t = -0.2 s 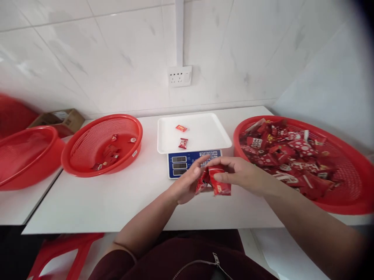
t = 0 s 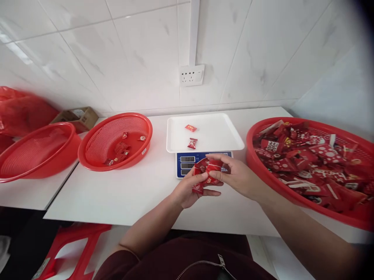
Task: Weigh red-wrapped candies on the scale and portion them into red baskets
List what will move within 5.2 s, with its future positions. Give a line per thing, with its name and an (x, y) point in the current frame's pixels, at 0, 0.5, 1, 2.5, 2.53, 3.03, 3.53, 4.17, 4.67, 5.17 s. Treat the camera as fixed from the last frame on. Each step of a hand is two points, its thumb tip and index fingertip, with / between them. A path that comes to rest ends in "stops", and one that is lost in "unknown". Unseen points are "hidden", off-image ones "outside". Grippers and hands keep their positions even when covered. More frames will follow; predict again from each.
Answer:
plain red candy packet: (214, 172) (211, 145) (207, 136) stops
maroon candy packet with white characters: (200, 171) (192, 171) (204, 195) (191, 143) stops
red candy packet with round emblem: (199, 187) (187, 188) (195, 194) (203, 190) (203, 190) (191, 152) (190, 148) (187, 132) stops
left hand: (210, 175)/(214, 167) (192, 172)/(196, 171) (205, 195)/(207, 191) (201, 194)/(203, 196) (201, 192)/(203, 196) (188, 155)/(189, 154) (194, 151)/(188, 136) (195, 132)/(188, 120) (194, 127)/(193, 120) (211, 200)/(207, 205)
right hand: (209, 170)/(204, 158) (212, 139)/(209, 139) (207, 182)/(202, 176) (212, 189)/(211, 193) (212, 189)/(212, 194) (201, 200)/(197, 196) (203, 200)/(196, 197) (204, 200)/(198, 198) (204, 200)/(198, 197) (226, 204)/(220, 201)

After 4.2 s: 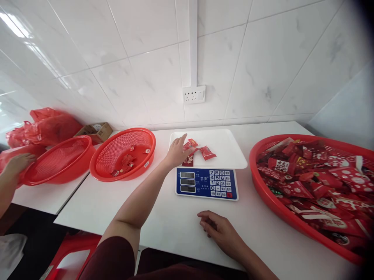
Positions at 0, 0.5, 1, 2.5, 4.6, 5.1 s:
left hand: (194, 148)/(189, 136) (188, 145)/(190, 138) (209, 223)/(205, 228) (204, 219)/(207, 222) (206, 221)/(209, 222) (207, 223)/(210, 224)
right hand: (201, 221)/(197, 218) (202, 221)/(197, 218) (224, 229)/(218, 225) (298, 182)/(287, 175) unknown

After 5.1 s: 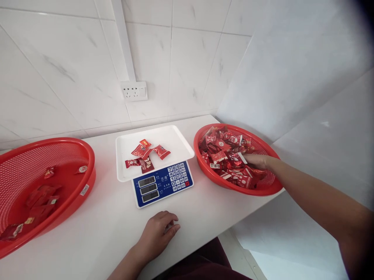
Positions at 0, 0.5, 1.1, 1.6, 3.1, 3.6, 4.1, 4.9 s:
red candy packet with gold edges: hidden hidden hidden (248, 142) (200, 198) (172, 221) (167, 226) (163, 238)
red candy packet with white label: hidden hidden (254, 138) (263, 137) (186, 191) (158, 216) (154, 219) (151, 233)
left hand: (176, 225)/(179, 223) (175, 224)/(178, 222) (203, 216)/(202, 200) (250, 195)/(234, 173) (204, 196)/(198, 178) (174, 216)/(171, 196) (169, 219)/(167, 203) (165, 240)/(165, 215)
right hand: (231, 162)/(227, 164) (230, 152)/(227, 153) (244, 149)/(242, 145) (246, 145)/(246, 143) (240, 155)/(231, 151) (245, 157)/(248, 160) unknown

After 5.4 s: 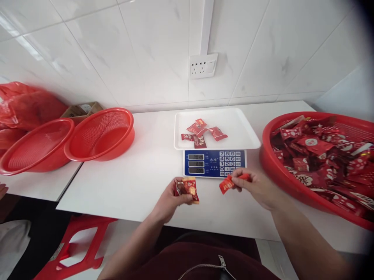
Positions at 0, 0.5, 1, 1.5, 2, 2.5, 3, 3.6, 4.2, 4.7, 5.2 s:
red candy packet with gold edges: (189, 190) (208, 131) stops
red candy packet with white label: (178, 187) (186, 135) (194, 206) (204, 199) (199, 188) (203, 201) (202, 203) (212, 205) (216, 211) stops
slim bright red candy with gold print: (228, 184) (224, 200) (222, 199) (222, 199) (224, 196) (219, 201) (218, 205) (225, 199) stops
red plastic basket: (100, 135) (100, 135) (100, 135) (100, 135) (100, 135) (100, 135) (100, 135) (100, 135) (100, 135) (131, 131) (142, 128)
left hand: (193, 196)/(188, 183) (193, 133)/(191, 123) (210, 216)/(201, 201) (208, 205)/(207, 201) (206, 192)/(202, 187) (216, 204)/(211, 205) (214, 207)/(211, 208) (219, 218)/(212, 190) (136, 138)/(125, 128) (156, 146)/(149, 141) (203, 134)/(201, 118)
right hand: (231, 177)/(234, 182) (229, 196)/(229, 199) (227, 197)/(227, 200) (227, 197)/(228, 200) (228, 194)/(229, 197) (223, 198)/(223, 202) (219, 205)/(217, 208) (218, 196)/(211, 194) (214, 198)/(213, 203) stops

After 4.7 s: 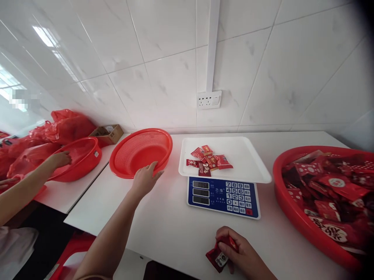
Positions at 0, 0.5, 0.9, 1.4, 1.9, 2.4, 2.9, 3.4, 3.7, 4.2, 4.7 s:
small orange-red candy: (206, 149) (206, 149) (206, 149) (206, 149) (206, 149) hidden hidden hidden (212, 163) hidden hidden
plain red candy packet: (223, 162) (223, 162) (223, 162) (223, 162) (223, 162) (223, 162) (227, 159) (211, 153) (213, 153) (178, 150) (153, 147)
maroon candy packet with white characters: (205, 170) (205, 170) (205, 170) (204, 164) (168, 147) (149, 154) stops
red candy packet with gold edges: (211, 161) (211, 161) (214, 160) (209, 151) (168, 132) (173, 152) stops
red plastic basket: (141, 153) (151, 151) (151, 151) (151, 151) (151, 151) (151, 151) (151, 151) (151, 151) (151, 151) (151, 151) (143, 156)
left hand: (162, 169)/(156, 163) (206, 162)/(205, 146) (222, 166)/(217, 153) (213, 151)/(210, 147) (172, 132)/(169, 129) (230, 161)/(226, 148) (221, 160)/(231, 155) (205, 159)/(218, 151) (209, 160)/(221, 152) (173, 147)/(172, 135) (140, 172)/(141, 173)

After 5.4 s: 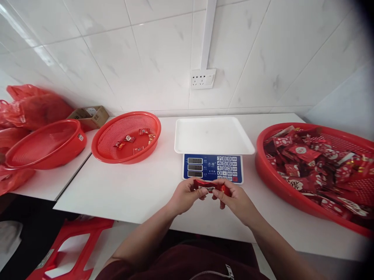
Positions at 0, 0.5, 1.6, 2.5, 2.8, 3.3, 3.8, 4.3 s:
red candy packet with white label: (206, 187) (207, 176) (207, 205) (209, 203) stops
slim bright red candy with gold print: (225, 189) (220, 183) (244, 206) (240, 202) (239, 201) (244, 198) (242, 193) (244, 193)
left hand: (210, 189)/(208, 186) (194, 180)/(201, 187) (211, 200)/(210, 203) (210, 199)/(212, 202) stops
right hand: (212, 189)/(209, 184) (212, 173)/(219, 182) (237, 203)/(233, 187) (235, 199)/(229, 182) (233, 198)/(228, 181) (237, 195)/(236, 177) (237, 191)/(236, 174) (238, 189)/(236, 177)

